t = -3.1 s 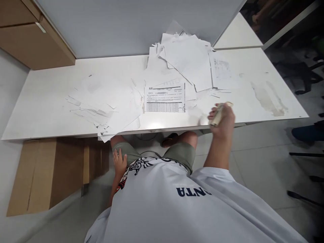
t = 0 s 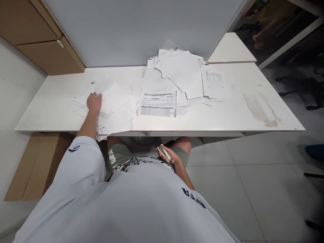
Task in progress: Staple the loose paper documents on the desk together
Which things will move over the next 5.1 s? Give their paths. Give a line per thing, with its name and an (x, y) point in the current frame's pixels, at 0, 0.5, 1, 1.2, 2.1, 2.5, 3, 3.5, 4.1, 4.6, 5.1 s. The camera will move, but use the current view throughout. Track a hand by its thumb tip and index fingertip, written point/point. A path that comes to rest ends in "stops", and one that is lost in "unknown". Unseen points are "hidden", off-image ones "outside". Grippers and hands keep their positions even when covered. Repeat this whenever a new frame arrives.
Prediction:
cream stapler: (165, 153) (164, 156) (159, 153) (159, 153) (157, 150) (157, 149) (157, 150) (157, 151) (152, 154) (151, 148) (140, 141)
white sheets with faint print: (109, 97) (87, 116) (80, 131) (82, 129) (103, 113) (105, 110) (108, 108) (110, 113) (113, 119) (130, 134) (115, 149)
left hand: (102, 95)/(99, 96) (74, 116)/(66, 115) (72, 135)/(70, 132) (75, 137)/(76, 133) (93, 115)/(92, 120) (102, 107)/(99, 107) (102, 105)/(97, 109) unknown
right hand: (162, 145)/(160, 152) (158, 147)/(156, 153) (153, 147)/(153, 152) (153, 147)/(153, 153) (153, 143)/(150, 148) (153, 142)/(151, 147) (152, 144)/(151, 148) (151, 144)/(151, 149) (145, 152)/(142, 154) (143, 150)/(143, 150) (133, 149)/(134, 142)

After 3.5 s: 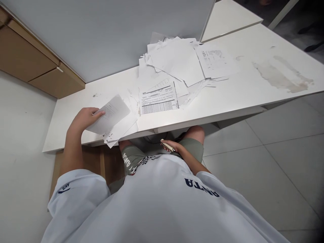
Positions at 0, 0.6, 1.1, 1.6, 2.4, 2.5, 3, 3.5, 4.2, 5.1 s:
cream stapler: (168, 146) (161, 150) (157, 145) (145, 140) (146, 148) (145, 148) (148, 147) (149, 150) (162, 114) (163, 112)
white sheets with faint print: (113, 120) (117, 125) (136, 135) (126, 153) (137, 155) (139, 154) (146, 152) (146, 147) (153, 105) (169, 63)
right hand: (160, 141)/(161, 146) (154, 150)/(151, 152) (150, 148)/(150, 149) (141, 149)/(141, 143) (145, 161)/(138, 151) (146, 161)/(138, 150) (148, 155)/(146, 148) (148, 152)/(147, 145) (158, 108)/(160, 106) (162, 101)/(160, 104)

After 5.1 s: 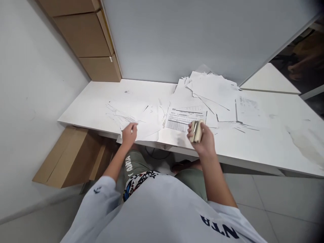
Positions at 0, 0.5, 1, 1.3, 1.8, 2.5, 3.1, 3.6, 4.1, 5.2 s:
cream stapler: (196, 132) (185, 174) (186, 170) (186, 170) (186, 170) (184, 167) (162, 156) (176, 133) (168, 129) (180, 134)
plain white sheets: (134, 112) (136, 104) (135, 103) (136, 106) (137, 106) (143, 117) (146, 132) (147, 134) (148, 137) (154, 131)
left hand: (135, 125)/(138, 124) (132, 107)/(132, 104) (132, 105)/(131, 102) (132, 106)/(131, 102) (134, 107)/(132, 102) (133, 122)/(137, 116) (131, 148)/(134, 143) (138, 149)/(136, 145) (138, 145)/(138, 139) (144, 129)/(131, 122)
right hand: (200, 121)/(195, 123) (183, 166)/(183, 166) (185, 162)/(184, 163) (186, 162)/(185, 164) (185, 162)/(185, 164) (185, 161)/(183, 160) (157, 149)/(156, 149) (170, 137)/(172, 132) (162, 134)/(166, 130) (173, 135)/(176, 128)

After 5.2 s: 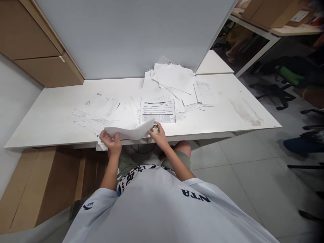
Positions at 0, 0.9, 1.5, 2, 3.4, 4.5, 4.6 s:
cream stapler: (155, 128) (158, 157) (156, 160) (157, 160) hidden (195, 140) (194, 138)
plain white sheets: (130, 132) (144, 136) (146, 140) (150, 142) hidden (179, 89) (179, 89)
left hand: (118, 133)/(104, 129) (135, 142)/(133, 140) (133, 148)/(132, 143) (137, 150)/(136, 143) (112, 150)/(114, 147) (111, 116)/(106, 113) (108, 116)/(107, 115)
right hand: (149, 131)/(151, 123) (153, 148)/(152, 152) (152, 152)/(148, 154) (152, 150)/(151, 159) unknown

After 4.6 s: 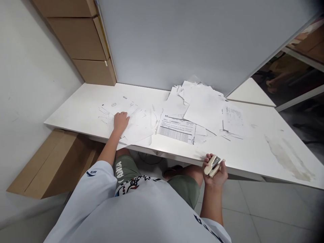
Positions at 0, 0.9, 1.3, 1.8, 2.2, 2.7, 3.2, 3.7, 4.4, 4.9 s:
cream stapler: (213, 166) (213, 166) (214, 166) (213, 166) (169, 170) (165, 171) (163, 176) stops
white sheets with round stamps: (124, 109) (126, 108) (127, 108) (135, 110) (155, 137) (154, 142) (153, 146) (150, 145) (154, 146) (155, 151)
left hand: (129, 118)/(128, 116) (131, 120)/(131, 109) (133, 121)/(132, 110) (127, 116)/(131, 111) (149, 158)/(154, 149) (137, 147)/(143, 148) (153, 156)/(155, 155) (148, 148)/(152, 145) (154, 152)/(152, 147) (144, 153)/(145, 149)
right hand: (223, 161)/(212, 156) (226, 161)/(214, 156) (226, 161)/(214, 155) (222, 161)/(211, 156) (166, 162)/(166, 160) (161, 162)/(161, 164) (157, 164)/(159, 168) (160, 166)/(161, 167) (156, 168)/(159, 171) (156, 168)/(156, 170)

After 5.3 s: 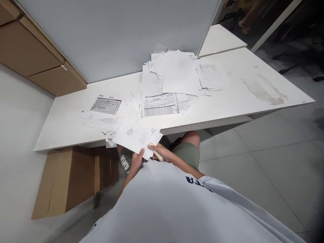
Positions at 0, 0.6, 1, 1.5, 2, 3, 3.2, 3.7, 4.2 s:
cream stapler: (156, 153) (166, 118) (170, 85) (191, 90) (167, 89) (157, 152) (158, 152) (151, 149) (158, 151)
white sheets with round stamps: (138, 136) (160, 100) (161, 73) (180, 77) (176, 70) stops
sheets with bordered certificate: (106, 105) (106, 105) (106, 105) (106, 105) (106, 105) (107, 106) (105, 107) (120, 126) (118, 122)
left hand: (145, 148)/(145, 152) (141, 142)/(144, 140) (129, 158)/(132, 158) (128, 153)/(130, 152) (128, 152)/(131, 151) (120, 108)/(115, 109) (109, 112)/(108, 113) (134, 144)/(132, 138) (129, 134)/(121, 127)
right hand: (147, 146)/(148, 150) (159, 107)/(161, 111) (170, 75)/(170, 79) (196, 80)/(194, 83) (168, 80)/(165, 86) (149, 145)/(150, 146) (152, 144)/(153, 146) (145, 141)/(145, 144) (152, 143)/(152, 145)

